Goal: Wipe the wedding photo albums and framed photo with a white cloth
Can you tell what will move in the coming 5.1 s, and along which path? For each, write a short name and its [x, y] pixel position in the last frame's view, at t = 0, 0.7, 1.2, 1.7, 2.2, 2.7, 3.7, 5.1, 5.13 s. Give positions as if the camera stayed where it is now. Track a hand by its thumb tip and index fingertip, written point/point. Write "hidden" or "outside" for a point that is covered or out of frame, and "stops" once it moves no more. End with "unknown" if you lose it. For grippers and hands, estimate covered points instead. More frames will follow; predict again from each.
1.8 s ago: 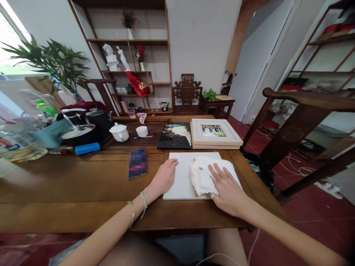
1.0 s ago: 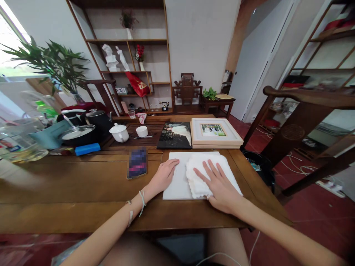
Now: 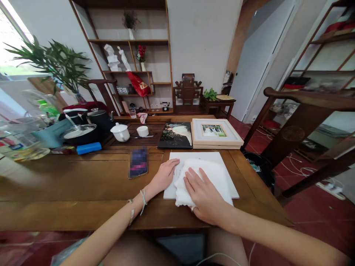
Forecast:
white cloth: [202, 182] [192, 192] [195, 155] [192, 153] [208, 165] [206, 157] [205, 155] [209, 171] [208, 167]
right hand: [189, 205]/[183, 179] [176, 220]/[172, 190] [181, 155]/[185, 156] [184, 166]/[181, 154] [209, 178]/[198, 165] [207, 170]/[201, 155] [205, 164]/[199, 153] [211, 188]/[198, 167] [209, 184]/[198, 165]

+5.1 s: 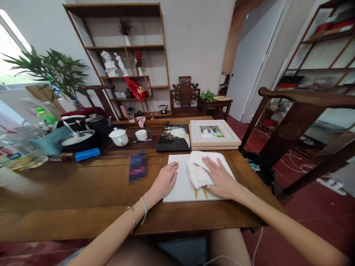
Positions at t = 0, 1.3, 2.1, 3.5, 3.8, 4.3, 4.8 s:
white cloth: [206, 168] [200, 155] [194, 176] [213, 183] [206, 160] [213, 184] [204, 156]
right hand: [208, 185]/[197, 166] [193, 162]/[192, 158] [182, 197]/[177, 172] [219, 202]/[201, 177] [205, 172]/[198, 157] [219, 200]/[201, 176] [202, 164]/[196, 152]

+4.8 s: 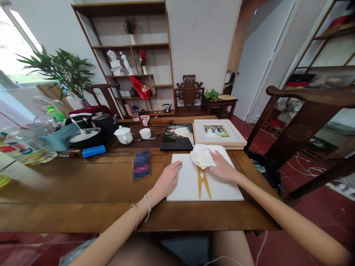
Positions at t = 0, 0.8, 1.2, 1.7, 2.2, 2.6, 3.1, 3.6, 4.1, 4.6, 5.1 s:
white cloth: [208, 156] [209, 160] [194, 153] [208, 154] [185, 154] [198, 165] [198, 168] [205, 185] [203, 159] [210, 188] [210, 165]
right hand: [206, 163]/[200, 151] [207, 173]/[201, 158] [189, 159]/[188, 155] [203, 157]/[204, 157] [179, 158]/[181, 156] [191, 182]/[186, 166] [190, 182]/[183, 165] [196, 204]/[187, 179] [203, 173]/[193, 158] [220, 214]/[195, 187] [212, 181]/[201, 163]

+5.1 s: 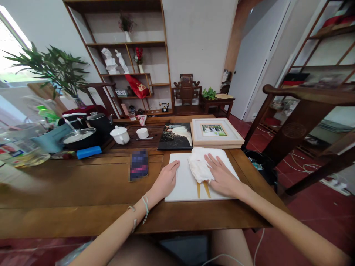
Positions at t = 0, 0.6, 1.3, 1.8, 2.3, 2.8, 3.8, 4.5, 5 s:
white cloth: [209, 164] [210, 164] [215, 183] [207, 158] [208, 163] [209, 172] [199, 156] [187, 155] [198, 171]
right hand: [210, 180]/[200, 162] [213, 180]/[202, 158] [223, 204]/[205, 180] [205, 167]/[197, 155] [208, 174]/[201, 159] [209, 185]/[199, 168] [191, 165]/[192, 161] [177, 155]/[181, 155] [189, 188]/[183, 170]

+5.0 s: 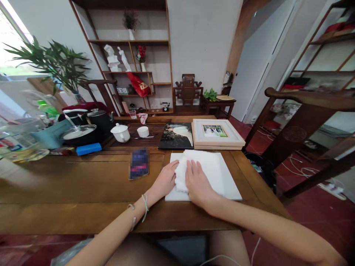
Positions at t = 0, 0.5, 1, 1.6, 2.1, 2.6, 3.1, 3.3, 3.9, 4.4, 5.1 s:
white cloth: [199, 171] [198, 164] [203, 193] [211, 175] [211, 169] [215, 182] [219, 170] [220, 174] [219, 179] [213, 159] [198, 154]
right hand: [190, 188]/[184, 170] [193, 180]/[187, 161] [194, 220]/[187, 185] [211, 193]/[199, 171] [209, 186]/[201, 167] [218, 202]/[203, 177] [216, 186]/[208, 165] [216, 191]/[208, 170] [214, 199]/[204, 172] [210, 173]/[204, 156] [191, 160]/[191, 158]

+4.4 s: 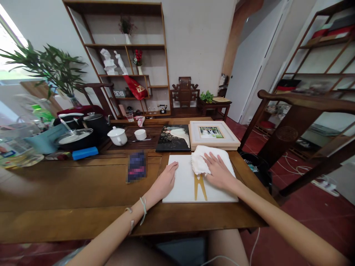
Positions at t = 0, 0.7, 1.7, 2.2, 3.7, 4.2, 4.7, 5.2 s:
white cloth: [210, 160] [194, 156] [209, 156] [198, 195] [205, 170] [209, 161] [210, 175] [199, 200]
left hand: [174, 174]/[180, 165] [174, 174]/[181, 165] [173, 174]/[180, 165] [172, 177]/[180, 165] [174, 174]/[180, 165] [174, 174]/[180, 165] [173, 172]/[178, 163] [169, 164]/[170, 161]
right hand: [206, 174]/[201, 157] [188, 161]/[188, 160] [202, 164]/[200, 159] [185, 219]/[180, 189] [206, 186]/[194, 167] [210, 175]/[204, 160] [208, 192]/[198, 171] [215, 222]/[188, 202]

